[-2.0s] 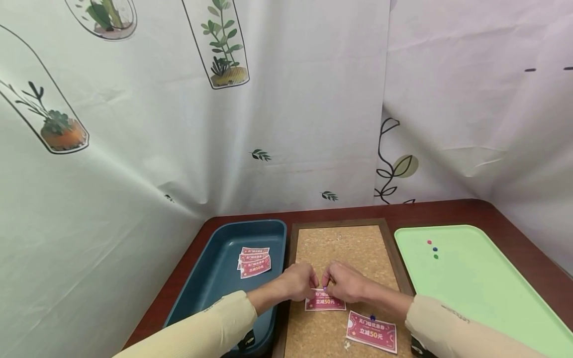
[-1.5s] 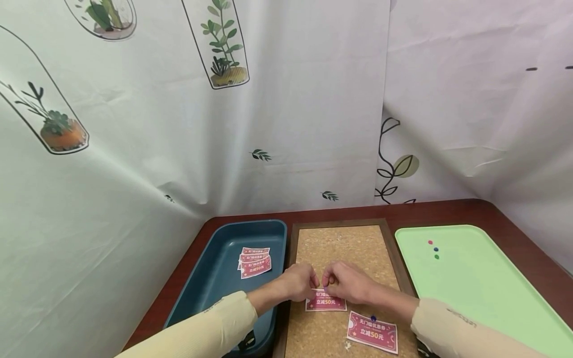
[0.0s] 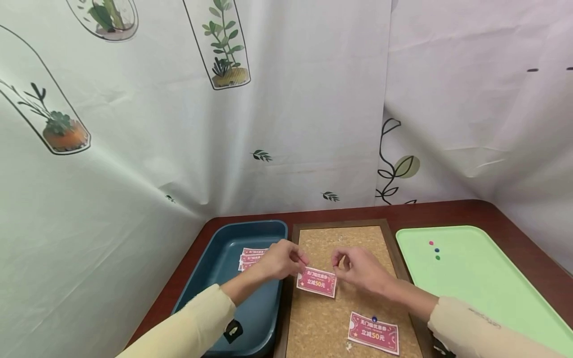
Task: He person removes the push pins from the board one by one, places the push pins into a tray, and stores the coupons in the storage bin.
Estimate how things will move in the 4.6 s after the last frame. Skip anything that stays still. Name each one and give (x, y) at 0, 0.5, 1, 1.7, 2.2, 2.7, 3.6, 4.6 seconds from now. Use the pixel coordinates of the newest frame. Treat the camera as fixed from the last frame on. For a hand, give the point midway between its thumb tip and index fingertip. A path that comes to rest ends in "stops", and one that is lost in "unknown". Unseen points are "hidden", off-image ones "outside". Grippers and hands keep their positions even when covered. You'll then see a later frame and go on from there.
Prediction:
pink coupon: (317, 281) (286, 269) (261, 266) (255, 272) stops
left hand: (302, 272) (270, 260) (244, 261) (237, 267) (237, 262) (243, 252) (284, 238) (331, 271)
right hand: (333, 273) (368, 261) (399, 266) (428, 270) (439, 271) (445, 264) (425, 244) (378, 300)

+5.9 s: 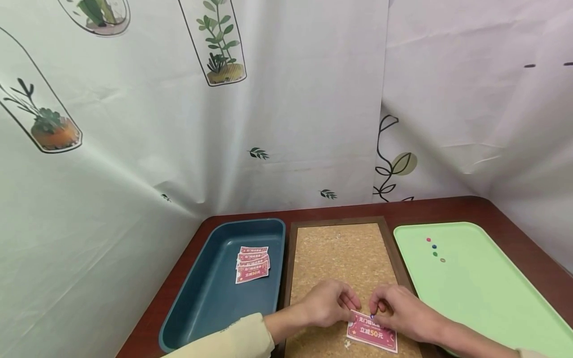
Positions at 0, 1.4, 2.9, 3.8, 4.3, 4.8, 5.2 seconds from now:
pink coupon: (372, 331) (372, 331) (374, 334) (341, 293) (308, 276) (280, 265) (265, 267)
left hand: (355, 321) (354, 321) (357, 318) (325, 281) (291, 265) (263, 262) (249, 263)
right hand: (372, 323) (369, 323) (374, 318) (389, 298) (396, 288) (416, 280) (424, 277)

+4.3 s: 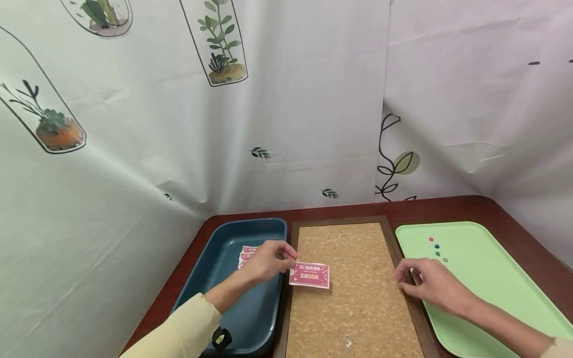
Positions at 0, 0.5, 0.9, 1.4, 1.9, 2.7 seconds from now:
pink coupon: (310, 275) (281, 265) (267, 266) (260, 272) (255, 276) (253, 277)
left hand: (292, 264) (264, 262) (251, 263) (241, 265) (237, 269) (235, 270)
right hand: (398, 288) (418, 279) (426, 277) (432, 277) (436, 275) (438, 270)

